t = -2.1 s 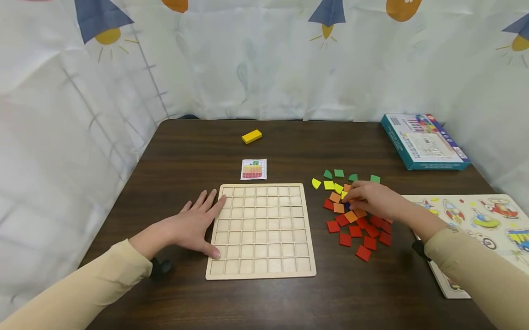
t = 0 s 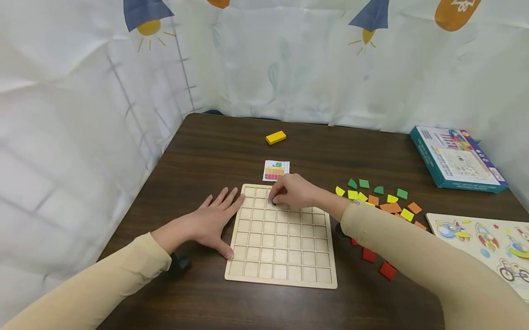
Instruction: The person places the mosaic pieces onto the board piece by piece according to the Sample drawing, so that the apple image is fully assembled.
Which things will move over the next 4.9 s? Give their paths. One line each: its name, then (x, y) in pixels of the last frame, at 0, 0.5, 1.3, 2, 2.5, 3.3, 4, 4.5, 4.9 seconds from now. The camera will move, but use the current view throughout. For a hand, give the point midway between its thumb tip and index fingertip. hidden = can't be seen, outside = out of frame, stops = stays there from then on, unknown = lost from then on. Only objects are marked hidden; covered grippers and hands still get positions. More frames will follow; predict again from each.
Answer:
right hand: (264, 203) (260, 203) (269, 212) (330, 184) (350, 179) (352, 184) (345, 182) stops

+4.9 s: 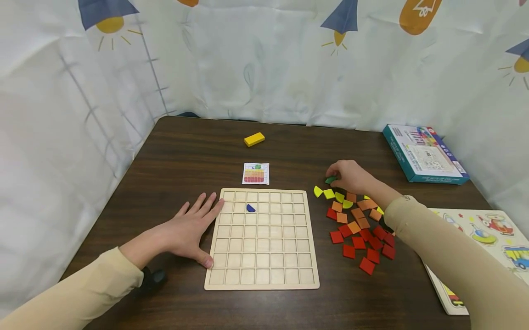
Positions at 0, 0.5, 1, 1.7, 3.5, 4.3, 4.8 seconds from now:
green quarter-circle mosaic piece: (329, 181) (299, 181) (264, 197) stops
green square mosaic piece: (342, 182) (342, 182) (342, 182) (342, 182) (338, 180) (276, 196) (275, 197)
right hand: (323, 183) (295, 181) (258, 197) (256, 198) (332, 182) (270, 195) (268, 197)

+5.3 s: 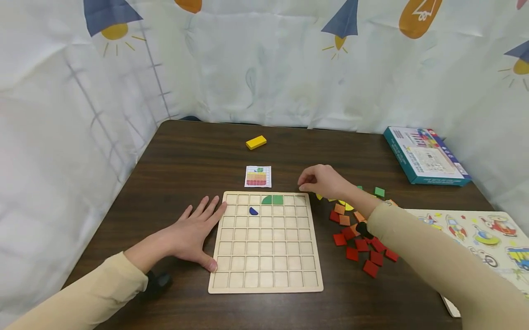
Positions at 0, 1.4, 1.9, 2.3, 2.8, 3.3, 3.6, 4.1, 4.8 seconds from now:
green quarter-circle mosaic piece: (360, 188) (357, 188) (352, 183) (310, 195) (276, 209) stops
right hand: (293, 189) (351, 190) (342, 186) (303, 193) (274, 209) (274, 211) (276, 213) (302, 197) (372, 187)

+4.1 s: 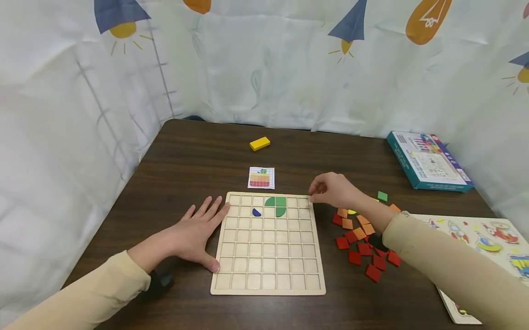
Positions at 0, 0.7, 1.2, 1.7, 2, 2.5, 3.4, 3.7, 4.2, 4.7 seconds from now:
green square mosaic piece: (382, 196) (382, 195) (383, 194) (371, 184) (326, 186) (276, 204) (269, 211) stops
right hand: (305, 200) (375, 191) (378, 197) (367, 187) (324, 188) (271, 203) (262, 212) (263, 210) (321, 198) (355, 204)

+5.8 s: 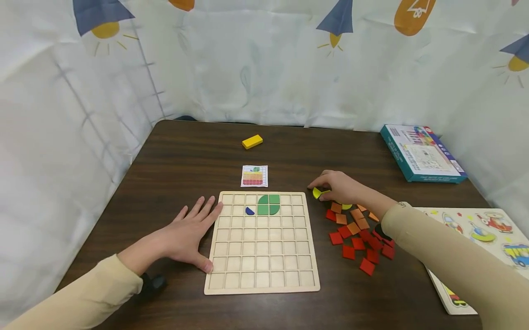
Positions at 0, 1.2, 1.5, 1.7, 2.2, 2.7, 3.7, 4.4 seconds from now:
yellow quarter-circle mosaic piece: (317, 192) (291, 189) (250, 209) (231, 218) (224, 224) stops
right hand: (308, 195) (285, 193) (244, 210) (225, 218) (216, 223) (215, 225) (321, 195) (323, 198)

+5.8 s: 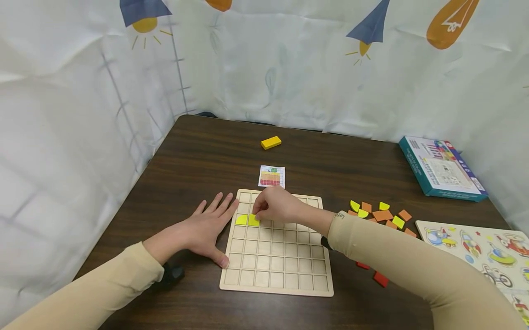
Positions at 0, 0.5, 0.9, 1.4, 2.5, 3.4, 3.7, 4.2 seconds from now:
yellow quarter-circle mosaic piece: (355, 205) (355, 205) (355, 205) (355, 205) (352, 201) (340, 200) (306, 211) (268, 222)
right hand: (247, 220) (249, 218) (294, 199) (350, 199) (345, 204) (329, 199) (299, 210) (261, 223)

